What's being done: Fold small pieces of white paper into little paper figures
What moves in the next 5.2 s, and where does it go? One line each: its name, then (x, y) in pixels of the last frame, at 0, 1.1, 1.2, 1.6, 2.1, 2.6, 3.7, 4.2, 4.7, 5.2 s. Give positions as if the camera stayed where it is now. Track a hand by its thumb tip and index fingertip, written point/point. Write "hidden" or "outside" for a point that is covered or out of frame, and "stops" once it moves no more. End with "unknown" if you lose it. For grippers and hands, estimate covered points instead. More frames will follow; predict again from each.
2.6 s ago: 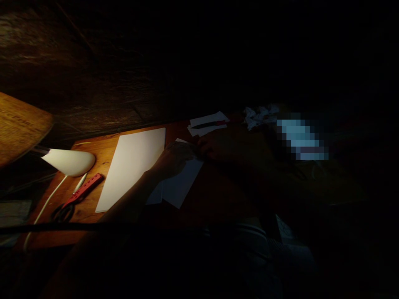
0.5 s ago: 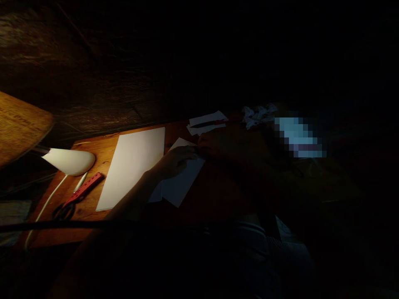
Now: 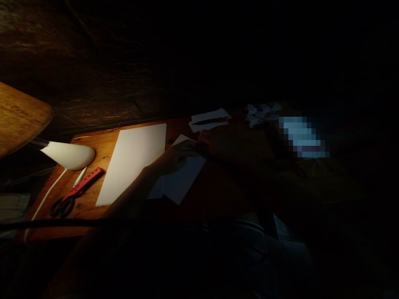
small folded white paper piece: (196, 150) (195, 150) (195, 150) (190, 149) hidden hidden hidden hidden (186, 158) (185, 157)
right hand: (197, 146)/(197, 147) (197, 149)/(201, 145) (200, 152)/(205, 146) (201, 148)/(204, 147) (203, 148)/(203, 149) (201, 150)/(199, 152) (204, 149)/(204, 148) (203, 151)/(201, 150) stops

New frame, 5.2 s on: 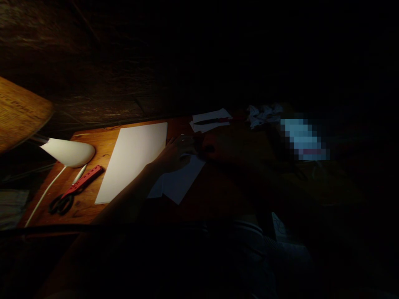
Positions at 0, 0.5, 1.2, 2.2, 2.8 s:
left hand: (187, 158)/(195, 155) (186, 156)/(195, 154) (190, 153)/(192, 156) (188, 154)/(195, 149) (190, 153)/(198, 144)

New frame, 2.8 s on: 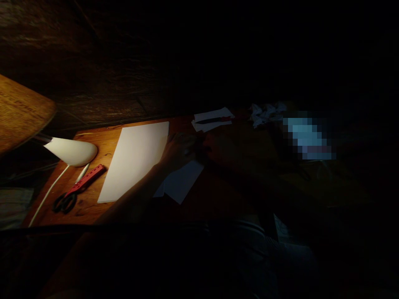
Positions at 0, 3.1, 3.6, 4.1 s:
left hand: (192, 152)/(199, 144) (194, 154)/(197, 155) (192, 153)/(200, 148) (190, 154)/(199, 149)
right hand: (204, 149)/(202, 152) (211, 150)/(207, 152) (209, 153)/(206, 157) (212, 152)/(208, 158)

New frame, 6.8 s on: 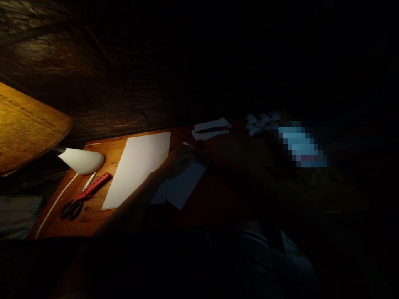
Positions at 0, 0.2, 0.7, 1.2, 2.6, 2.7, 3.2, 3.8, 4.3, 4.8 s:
white paper sheet: (183, 179) (183, 179) (183, 179) (183, 179) (187, 181) (188, 181) (191, 186) stops
left hand: (192, 160)/(197, 162) (194, 161)/(198, 162) (196, 158)/(198, 161) (197, 160)/(199, 160) (198, 165)/(205, 164) (198, 166)/(205, 166) (198, 169)/(207, 168) (197, 169)/(207, 169) (197, 170)/(207, 170) (195, 171)/(208, 166)
right hand: (207, 153)/(202, 156) (207, 153)/(201, 155) (209, 153)/(203, 156) (208, 156)/(204, 156) (210, 155)/(206, 157) (211, 155)/(207, 157) (208, 154)/(206, 155) (204, 155)/(205, 154) (200, 156)/(206, 154) (201, 156)/(208, 155)

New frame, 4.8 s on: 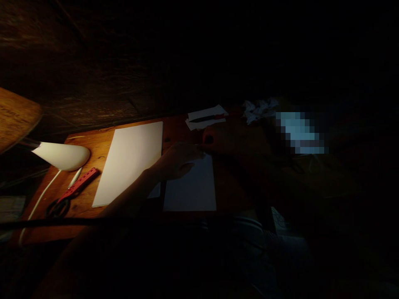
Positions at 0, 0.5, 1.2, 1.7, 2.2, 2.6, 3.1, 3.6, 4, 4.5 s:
right hand: (196, 147)/(203, 145) (197, 146)/(202, 142) (202, 145)/(199, 139) (203, 145)/(197, 138) stops

